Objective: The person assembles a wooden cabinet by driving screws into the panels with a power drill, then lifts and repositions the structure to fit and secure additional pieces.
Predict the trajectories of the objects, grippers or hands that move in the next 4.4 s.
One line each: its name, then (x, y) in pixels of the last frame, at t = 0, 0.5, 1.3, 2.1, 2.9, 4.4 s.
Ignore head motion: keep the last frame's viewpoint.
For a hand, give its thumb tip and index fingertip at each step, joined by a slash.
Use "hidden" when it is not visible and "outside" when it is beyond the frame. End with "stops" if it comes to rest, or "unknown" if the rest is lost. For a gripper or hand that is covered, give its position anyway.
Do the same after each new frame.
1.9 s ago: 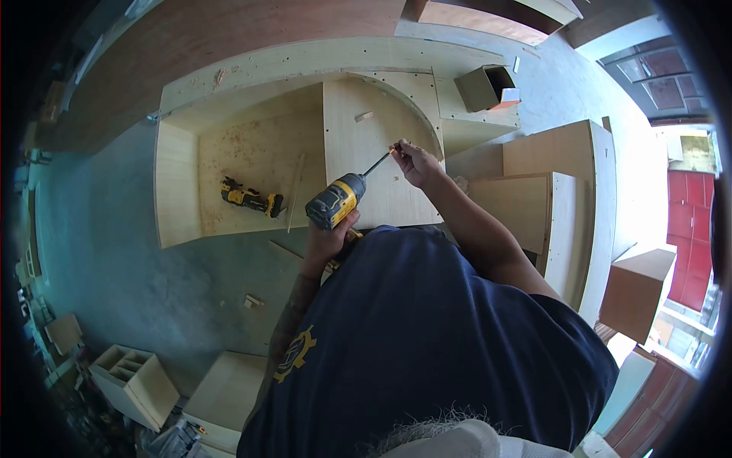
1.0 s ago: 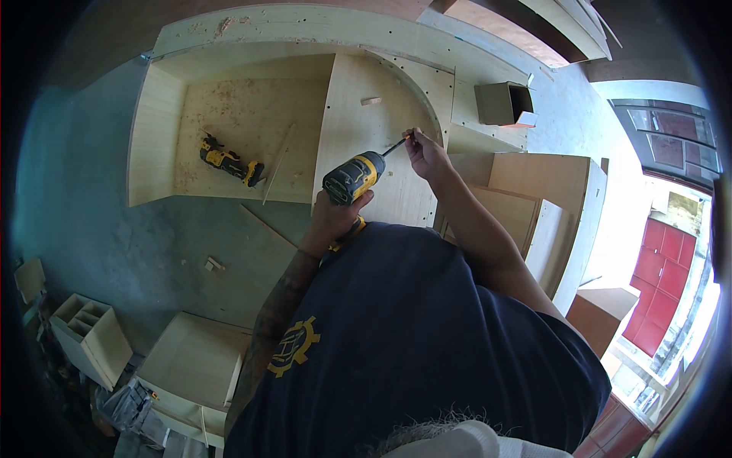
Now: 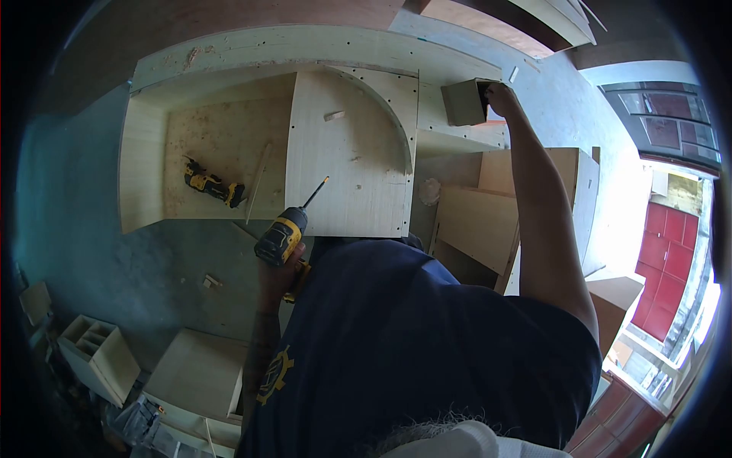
yellow and black cordless drill: (281, 238) (309, 251) (306, 247) (316, 194) (326, 167) (332, 163)
small dark screw: hidden hidden hidden (372, 140) (381, 124) (391, 129)
left hand: (301, 243)/(293, 239) (328, 254)/(317, 252) (326, 251)/(315, 245) (335, 202)/(329, 198) (347, 174)/(345, 180) (352, 172)/(350, 179)
right hand: (484, 89)/(487, 88) (483, 87)/(485, 84) (497, 82)/(500, 81) (380, 128)/(372, 131) (379, 123)/(373, 121) (388, 128)/(386, 126)

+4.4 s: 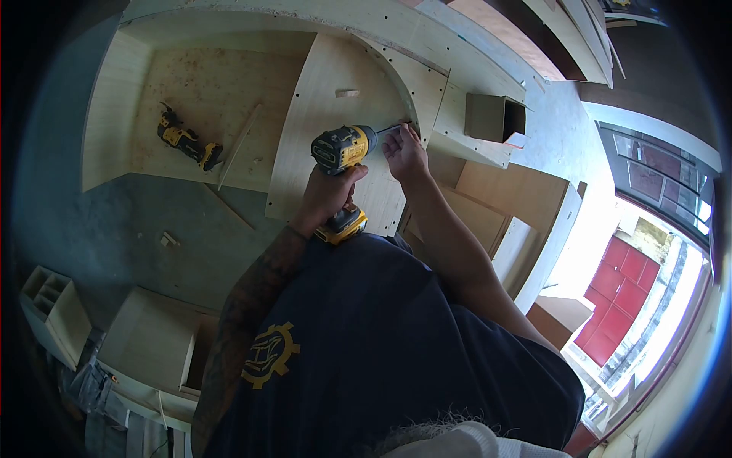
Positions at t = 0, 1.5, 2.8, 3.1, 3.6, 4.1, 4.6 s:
yellow and black cordless drill: (342, 152) (353, 149) (363, 146) (359, 145) (357, 146) (355, 143) (231, 197)
left hand: (364, 168)/(359, 175) (372, 164)/(367, 169) (381, 159)/(372, 160) (378, 159)/(372, 163) (378, 159)/(371, 161) (377, 157)/(374, 162) (265, 201)/(263, 208)
right hand: (404, 121)/(401, 118) (439, 121)/(442, 113) (425, 99)/(425, 79) (425, 100)/(426, 79) (426, 100)/(426, 79) (428, 100)/(427, 79) (421, 108)/(433, 83)

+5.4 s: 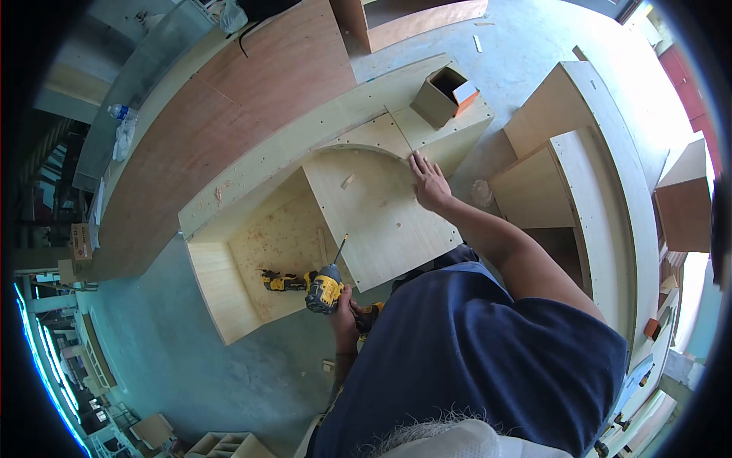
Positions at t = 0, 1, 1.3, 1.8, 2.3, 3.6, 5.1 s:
yellow and black cordless drill: (325, 291) (401, 261) (394, 270) (393, 275) (381, 277) (349, 224) (332, 52)
left hand: (347, 284)/(348, 288) (420, 256)/(415, 262) (413, 265)/(408, 270) (411, 270)/(407, 273) (400, 273)/(398, 277) (361, 231)/(344, 236) (330, 61)/(313, 53)
right hand: (418, 179)/(412, 153) (436, 85)/(427, 86) (435, 82)/(428, 81) (438, 77)/(434, 77) (446, 72)/(437, 66) (412, 122)/(400, 117) (379, 99)/(377, 99)

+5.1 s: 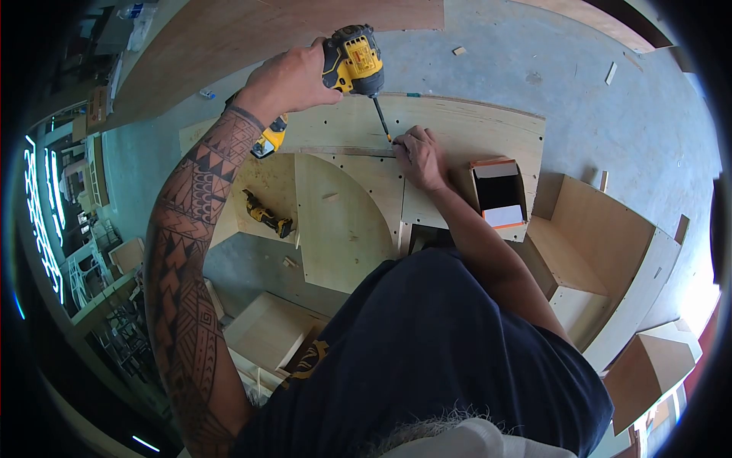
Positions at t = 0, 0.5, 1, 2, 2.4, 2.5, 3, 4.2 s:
yellow and black cordless drill: (349, 64) (351, 63) (371, 58) (375, 59) (375, 61) (376, 63) (372, 66) (368, 78)
left hand: (333, 89)/(318, 55) (333, 88)/(321, 53) (346, 77)/(344, 33) (358, 83)/(341, 34) (353, 80)/(346, 37) (350, 82)/(347, 40) (343, 84)/(334, 54) (342, 98)/(329, 74)

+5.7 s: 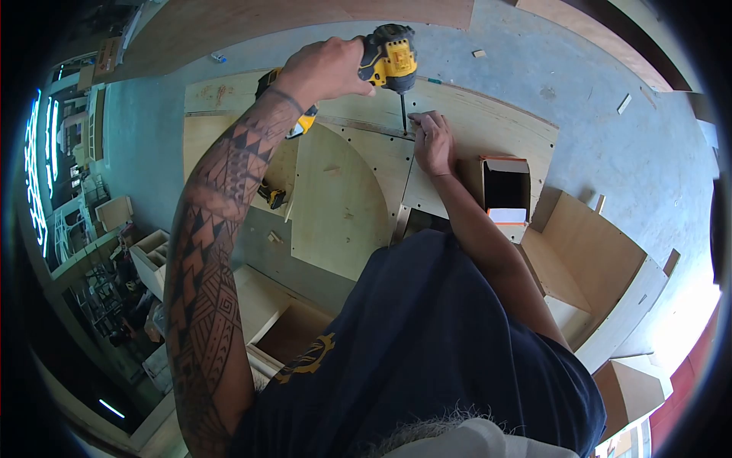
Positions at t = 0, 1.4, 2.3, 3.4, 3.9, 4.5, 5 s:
yellow and black cordless drill: (385, 61) (294, 283) (309, 279) stops
left hand: (363, 83)/(347, 56) (321, 268)/(318, 256) (329, 266)/(320, 252) (314, 295)/(314, 293) (274, 457)/(299, 440) outside outside
right hand: (421, 123)/(413, 114) (439, 292)/(448, 285) (423, 335)/(429, 329) (416, 322)/(420, 318) (413, 327)/(416, 325) (435, 322)/(439, 321) (433, 325)/(437, 321)

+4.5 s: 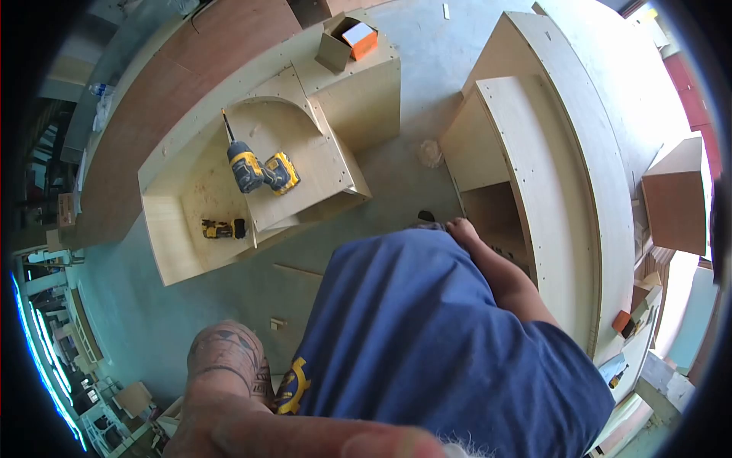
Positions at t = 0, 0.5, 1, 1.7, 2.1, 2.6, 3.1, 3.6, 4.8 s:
right hand: (447, 223)/(452, 224) (442, 214)/(445, 215) (440, 223)/(444, 224) (437, 234)/(441, 236) unknown

